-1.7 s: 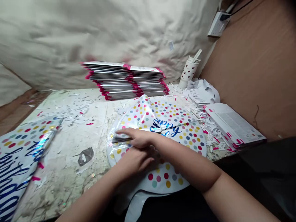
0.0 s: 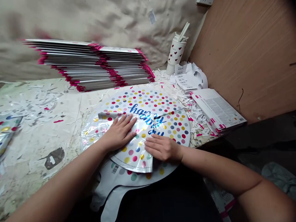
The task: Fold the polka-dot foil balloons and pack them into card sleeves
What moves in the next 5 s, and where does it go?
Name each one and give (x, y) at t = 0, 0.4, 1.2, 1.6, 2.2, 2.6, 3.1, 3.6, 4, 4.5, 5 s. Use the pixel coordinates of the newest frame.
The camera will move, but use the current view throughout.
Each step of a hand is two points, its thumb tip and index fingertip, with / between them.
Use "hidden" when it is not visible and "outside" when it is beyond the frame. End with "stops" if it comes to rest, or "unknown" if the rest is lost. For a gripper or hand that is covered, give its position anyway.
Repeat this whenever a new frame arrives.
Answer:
polka-dot foil balloon: (133, 145) (131, 142) (129, 138) (140, 143) (159, 152) (159, 134) (157, 134) (148, 135) (129, 153) (133, 151) (128, 158)
white and pink card sleeve: (217, 109) (217, 109) (217, 109) (217, 109) (217, 109) (217, 109) (217, 109) (219, 107) (150, 119) stops
left hand: (134, 133)/(136, 119) (145, 137)/(149, 123) (137, 161)/(137, 141) (131, 150)/(139, 137) (147, 159)/(153, 154) (151, 133)/(148, 141) (152, 139)/(146, 142) (140, 134)/(143, 130) (117, 148)/(122, 141) (115, 148)/(123, 137) (115, 152)/(122, 139)
right hand: (152, 150)/(147, 150) (157, 137)/(156, 143) (146, 139)/(140, 130) (156, 155)/(149, 146) (168, 152)/(164, 152) (168, 126)/(166, 121) (151, 144)/(148, 128) (232, 127)/(225, 116) (156, 147)/(147, 145) (158, 144)/(151, 137) (156, 152)/(152, 143)

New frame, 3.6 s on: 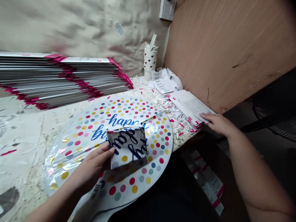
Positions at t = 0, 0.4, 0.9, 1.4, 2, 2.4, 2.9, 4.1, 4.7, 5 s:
polka-dot foil balloon: (128, 147) (105, 174) (110, 170) (101, 180) (114, 175) (133, 149) (133, 122) (133, 137) hidden hidden
white and pink card sleeve: (192, 107) (120, 133) (120, 133) (120, 133) (120, 133) (120, 133) (126, 170) (129, 185) (127, 191) (105, 172)
left hand: (118, 148)/(123, 142) (86, 173)/(95, 161) (88, 172)/(98, 156) (86, 177)/(96, 159) (101, 171)/(111, 154) (105, 145)/(111, 137) (129, 174)/(129, 180) (134, 158)/(134, 162) (130, 163)/(133, 163) (110, 156)/(116, 151)
right hand: (205, 122)/(199, 113) (136, 158)/(128, 158) (134, 157)/(128, 149) (130, 167)/(127, 157) (124, 171)/(110, 134) (142, 145)/(137, 142) (136, 121)/(136, 118) (139, 136)/(134, 133) (134, 149)/(132, 153) (130, 139)/(124, 124)

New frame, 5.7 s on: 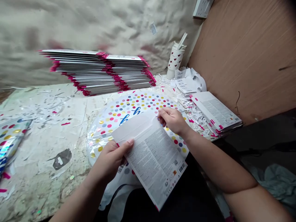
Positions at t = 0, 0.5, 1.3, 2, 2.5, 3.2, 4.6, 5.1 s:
white and pink card sleeve: (152, 157) (148, 156) (141, 136) (146, 137) (150, 132) (153, 128) (174, 104) (124, 54)
left hand: (135, 142)/(135, 150) (143, 153)/(143, 170) (134, 148)/(139, 153) (140, 169)/(146, 163) (147, 161)/(154, 158) (148, 166)/(151, 171) (150, 119)/(146, 97) (128, 60)/(131, 58)
right hand: (158, 113)/(158, 122) (145, 144)/(145, 147) (165, 131)/(163, 113) (158, 158)/(153, 154) (165, 155)/(160, 155) (162, 146)/(154, 140) (189, 107)/(185, 100) (181, 124)/(178, 123)

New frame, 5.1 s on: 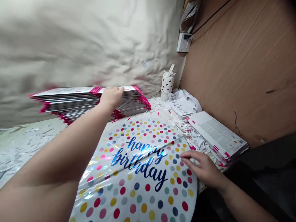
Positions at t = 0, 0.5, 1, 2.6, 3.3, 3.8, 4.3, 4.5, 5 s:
polka-dot foil balloon: (136, 163) (136, 163) (137, 175) (133, 153) (129, 146) (129, 151) (118, 146) (119, 147) (122, 124)
right hand: (184, 160)/(179, 158) outside/(167, 218) outside/(160, 220) (177, 135)/(180, 140) (160, 162)/(162, 145) (168, 130)/(169, 122) (109, 191)/(90, 173) (107, 188)/(100, 172) (124, 139)/(127, 138)

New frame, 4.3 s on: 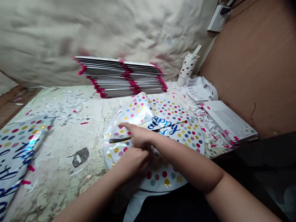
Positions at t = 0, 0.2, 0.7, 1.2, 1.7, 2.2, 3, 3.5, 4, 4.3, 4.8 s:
polka-dot foil balloon: (136, 115) (136, 117) (142, 97) (154, 147) (156, 147) (155, 140) (164, 147) (178, 161) (171, 144) (170, 144) (157, 147)
left hand: (143, 154)/(143, 154) (120, 146)/(124, 141) (133, 153)/(129, 135) unknown
right hand: (134, 142)/(119, 127) (131, 140)/(125, 129) (150, 104)/(150, 106) (179, 157)/(171, 159) (185, 143)/(182, 149) (174, 128)/(176, 135) (188, 162)/(186, 152) (185, 159)/(179, 157) (173, 143)/(172, 129) (170, 144)/(171, 130) (218, 119)/(220, 115)

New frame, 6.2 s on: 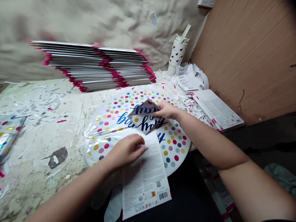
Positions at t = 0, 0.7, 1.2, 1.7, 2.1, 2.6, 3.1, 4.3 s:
polka-dot foil balloon: (147, 117) (144, 126) hidden hidden hidden hidden hidden hidden
white and pink card sleeve: (145, 176) (150, 175) (149, 178) (131, 149) (149, 166) (144, 161) (141, 155) (143, 136)
left hand: (146, 150)/(141, 152) (145, 147)/(145, 151) (146, 150)/(146, 151) (128, 143)/(118, 125) (130, 149)/(131, 164) (138, 157)/(138, 179) (139, 156)/(140, 176) (131, 155)/(117, 129)
right hand: (151, 116)/(152, 115) (144, 124)/(148, 120) (150, 139)/(149, 143) (150, 138)/(144, 130) (153, 117)/(154, 125) (139, 151)/(138, 152) (144, 145)/(145, 147) (150, 152)/(138, 140)

